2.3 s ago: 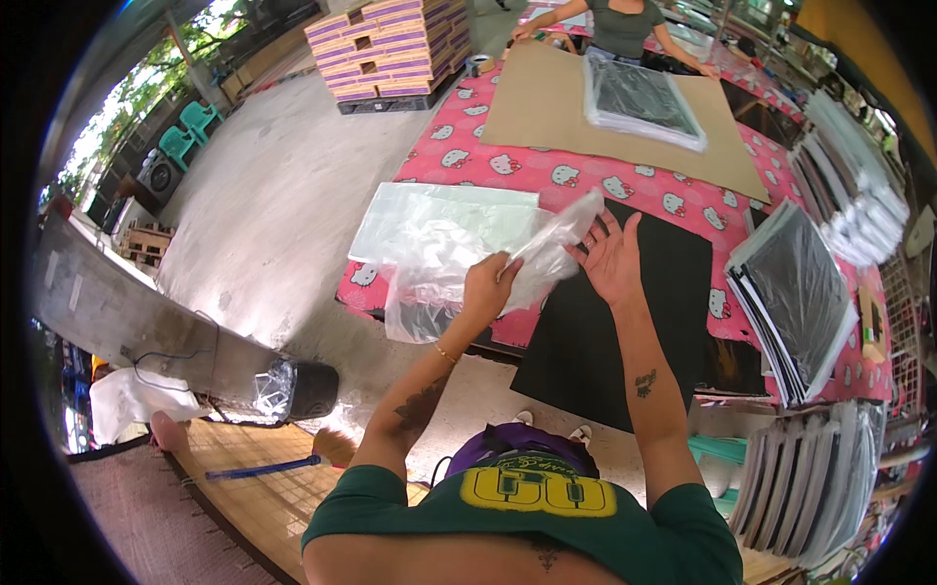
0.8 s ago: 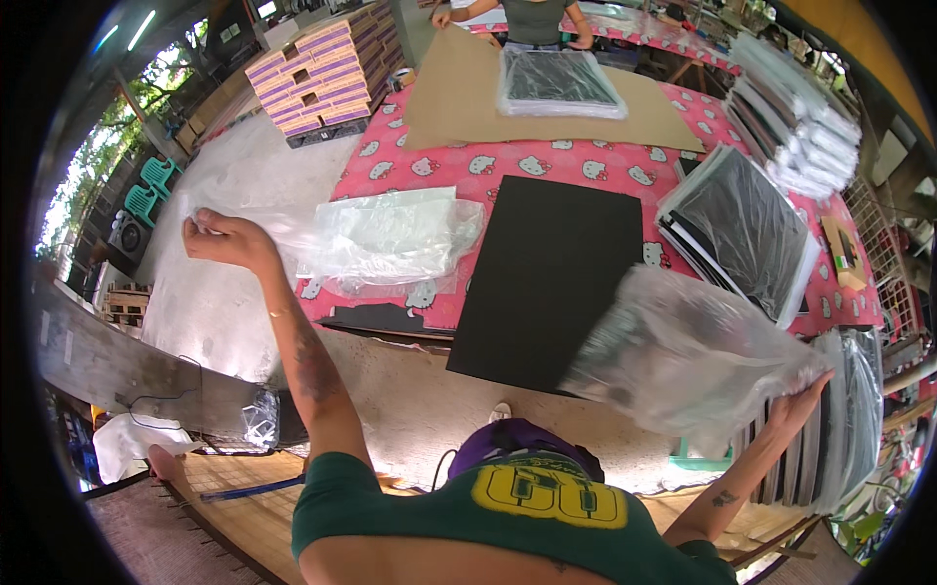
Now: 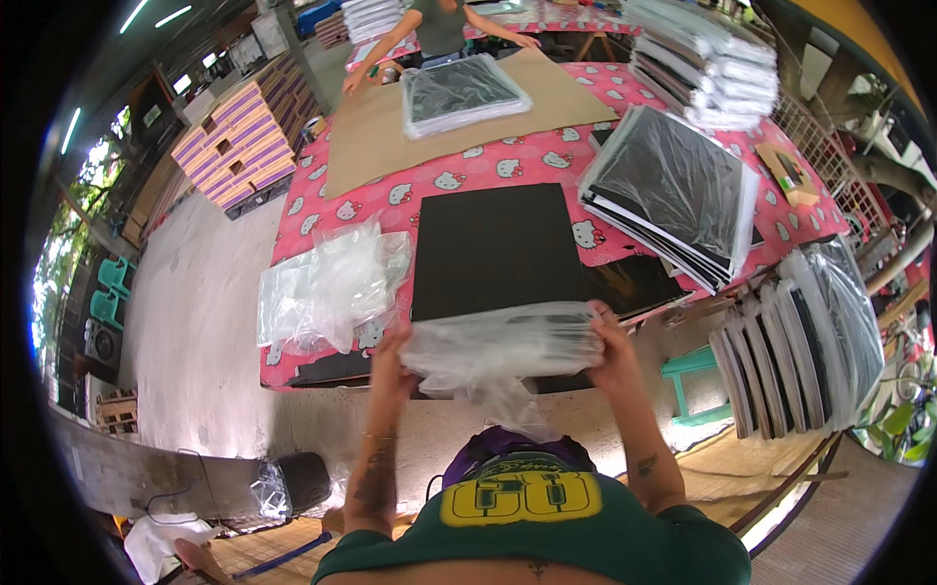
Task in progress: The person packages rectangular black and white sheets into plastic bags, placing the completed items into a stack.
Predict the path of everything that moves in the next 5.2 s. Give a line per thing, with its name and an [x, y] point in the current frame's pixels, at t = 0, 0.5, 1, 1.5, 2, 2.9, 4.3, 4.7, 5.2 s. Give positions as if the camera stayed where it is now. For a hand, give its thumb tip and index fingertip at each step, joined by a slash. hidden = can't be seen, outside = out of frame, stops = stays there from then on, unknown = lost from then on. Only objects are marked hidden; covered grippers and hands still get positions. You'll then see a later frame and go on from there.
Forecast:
clear plastic bag: [501, 358] [545, 348] [544, 238] [563, 353] [484, 360] [504, 404] [480, 155] [617, 121] [693, 189]
black and white sheet: [495, 263] [495, 263] [495, 263] [495, 263] [495, 263] [506, 302] [478, 168] [616, 123] [693, 191]
left hand: [417, 330]/[417, 320] [489, 321]/[501, 312] [446, 271]/[430, 264] [429, 377]/[438, 371] [389, 348]/[407, 350] [410, 398]/[405, 386] [381, 261]/[382, 250] [482, 199]/[489, 205] [610, 178]/[615, 185]
right hand: [596, 335]/[584, 312] [612, 338]/[609, 318] [639, 275]/[651, 256] [654, 359]/[630, 342] [627, 376]/[611, 362] [607, 400]/[613, 384] [581, 243]/[580, 231] [693, 215]/[689, 213] [740, 268]/[738, 269]

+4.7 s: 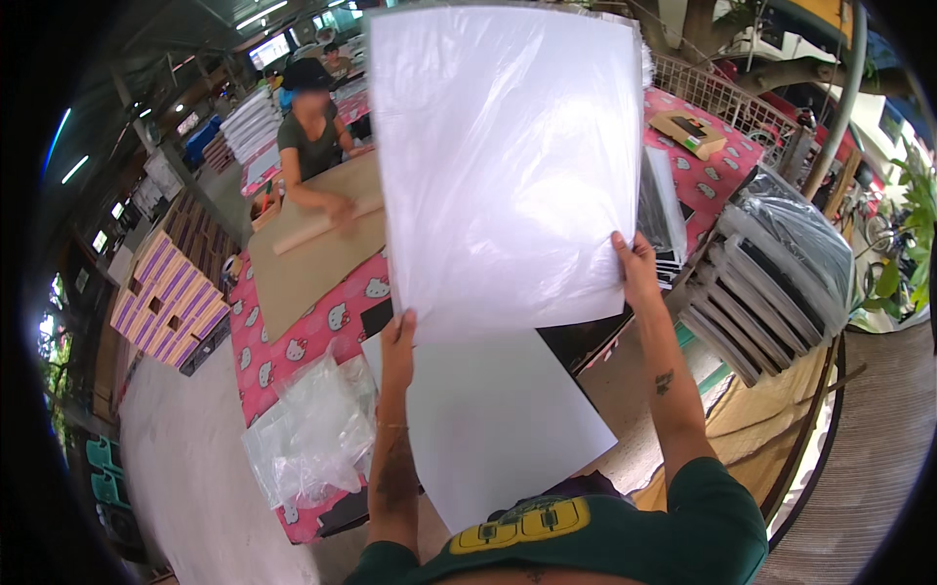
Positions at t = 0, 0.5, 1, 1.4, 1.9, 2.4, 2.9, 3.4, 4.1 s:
clear plastic bag: [508, 173] [605, 195] [593, 207] [590, 218] stops
black and white sheet: [508, 175] [605, 197] [593, 207] [590, 218] stops
clear plastic bag: [319, 424] [319, 424] [321, 428] [328, 437] [433, 405] [450, 405] [437, 414] [436, 395] [466, 413]
left hand: [414, 313]/[422, 314] [522, 229]/[530, 234] [377, 401]/[372, 394] [357, 407]/[356, 409] [411, 390]/[403, 392] [489, 428]/[486, 426] [476, 410]/[468, 417] [446, 407]/[439, 409] [440, 425]/[438, 422]
right hand: [616, 236]/[611, 235] [677, 252]/[676, 253] [680, 249]/[676, 254] [539, 328]/[544, 306] [483, 345]/[494, 311] [516, 390]/[516, 378] [520, 404]/[503, 406] [518, 380]/[498, 387] [537, 393]/[526, 391]

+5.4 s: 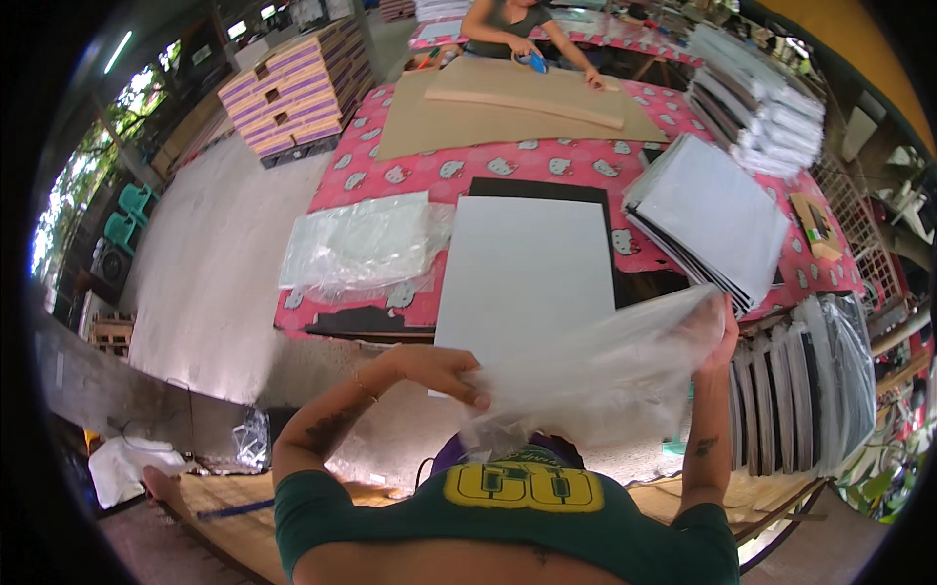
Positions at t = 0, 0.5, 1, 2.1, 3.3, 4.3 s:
clear plastic bag: [600, 366] [498, 348] [520, 410] [506, 107] [707, 168] [697, 204]
black and white sheet: [530, 290] [530, 290] [530, 290] [512, 161] [699, 184] [696, 206]
left hand: [464, 361]/[475, 357] [401, 312]/[430, 308] [380, 381]/[397, 374] [346, 142]/[357, 122] [609, 193]/[610, 201] [414, 234]/[406, 240]
right hand: [682, 342]/[672, 331] [650, 388]/[632, 384] [635, 433]/[615, 428] [671, 177]/[666, 164] [743, 276]/[745, 276] [448, 276]/[441, 277]

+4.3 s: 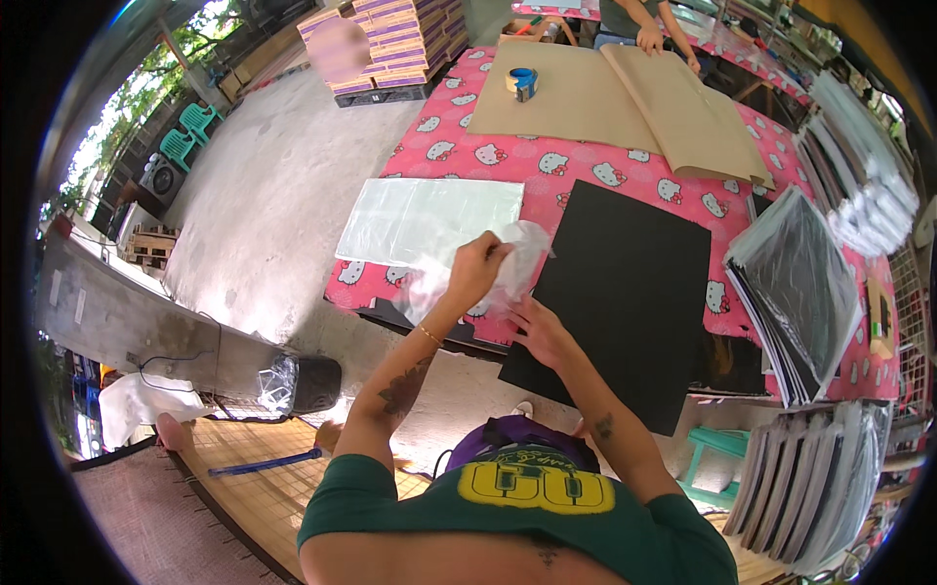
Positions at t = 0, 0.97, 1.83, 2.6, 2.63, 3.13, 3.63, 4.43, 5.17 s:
clear plastic bag: [468, 271] [428, 235] [624, 310] [686, 398] [688, 396] [686, 420] [660, 388] [599, 479] [605, 470]
clear plastic bag: hidden hidden [395, 184] [416, 226] stops
left hand: [504, 245]/[493, 249] [347, 186]/[344, 177] [318, 162]/[317, 152] [616, 407]/[617, 375] [608, 400]/[611, 368] [526, 337]/[534, 331] [503, 202]/[533, 189] [483, 400]/[516, 397] [470, 395]/[487, 397]
right hand: [532, 300]/[522, 294] [719, 346]/[705, 352] [728, 334]/[706, 325] [711, 366]/[718, 348] [721, 363]/[731, 342] [784, 371]/[765, 354] [713, 415]/[708, 411] [677, 461]/[662, 448] [659, 484]/[650, 471]

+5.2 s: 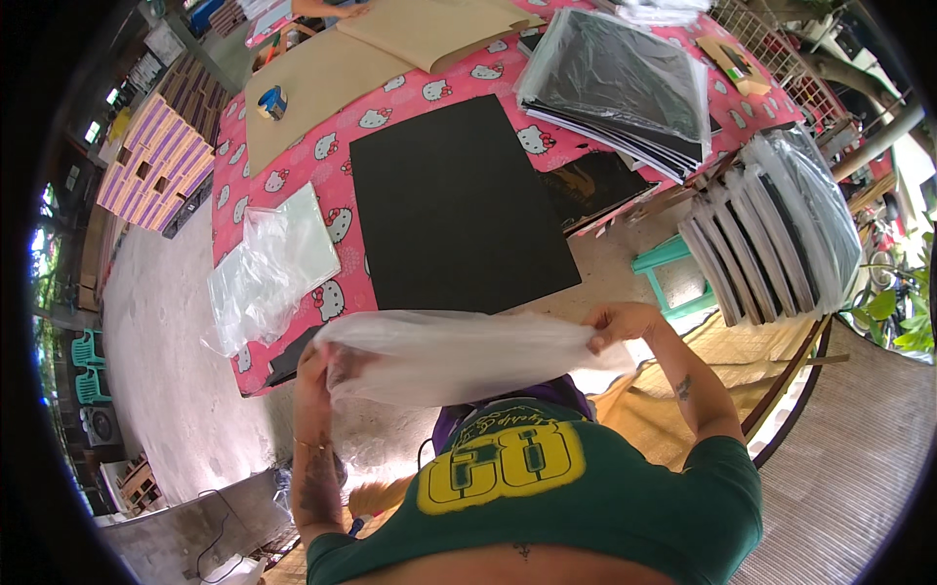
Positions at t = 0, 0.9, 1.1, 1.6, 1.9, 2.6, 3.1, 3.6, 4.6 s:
clear plastic bag: [466, 358] [479, 333] [470, 307] [397, 59] [403, 76] [605, 86] stops
black and white sheet: [457, 209] [444, 234] [438, 248] [393, 67] [401, 81] [606, 87] stops
clear plastic bag: [261, 278] [261, 278] [261, 278] [261, 278] [261, 278] [261, 278] [261, 278] [252, 299] [377, 291]
left hand: [354, 378]/[374, 370] [353, 360]/[342, 326] [259, 320]/[255, 276] [288, 185]/[291, 188] [335, 215]/[336, 222] [508, 89]/[510, 93] [378, 223]/[366, 206] [228, 282]/[217, 282] [377, 262]/[372, 261]
right hand: [600, 330]/[584, 325] [602, 280]/[589, 254] [657, 220]/[629, 164] [529, 90]/[520, 88] [526, 159]/[523, 154] [675, 140]/[677, 143] [670, 151]/[690, 141] [404, 258]/[389, 216] [459, 259]/[449, 249]

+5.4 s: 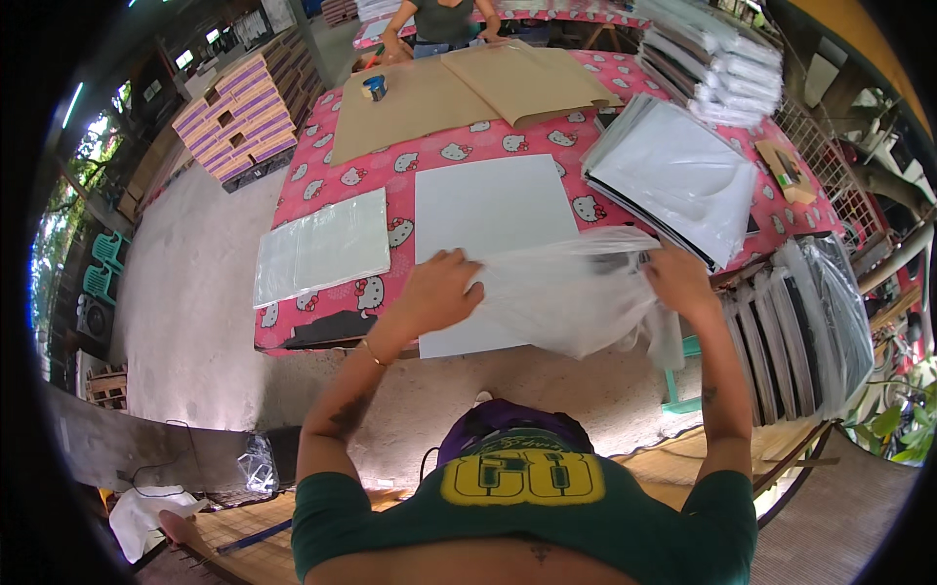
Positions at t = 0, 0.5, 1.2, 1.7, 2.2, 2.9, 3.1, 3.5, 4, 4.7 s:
clear plastic bag: [574, 292] [609, 316] [573, 325] [521, 393] [506, 368] [516, 84] [491, 74] [510, 116] [673, 162] [655, 202]
black and white sheet: [495, 246] [495, 246] [495, 246] [495, 246] [495, 246] [505, 125] [492, 110] [509, 121] [669, 170] [650, 211]
left hand: [474, 290]/[472, 281] [463, 365]/[471, 358] [458, 359]/[460, 355] [430, 399]/[449, 392] [419, 364]/[416, 352] [333, 101]/[344, 84] [375, 104]/[379, 90] [428, 206]/[433, 208] [578, 158]/[575, 150] [636, 117]/[613, 129]
right hand: [653, 270]/[650, 259] [711, 257]/[685, 257] [691, 258]/[672, 270] [642, 362]/[634, 355] [608, 339]/[611, 328] [678, 104]/[664, 86] [628, 99]/[618, 91] [596, 201]/[589, 201] [727, 236]/[724, 238] [743, 177]/[738, 196]

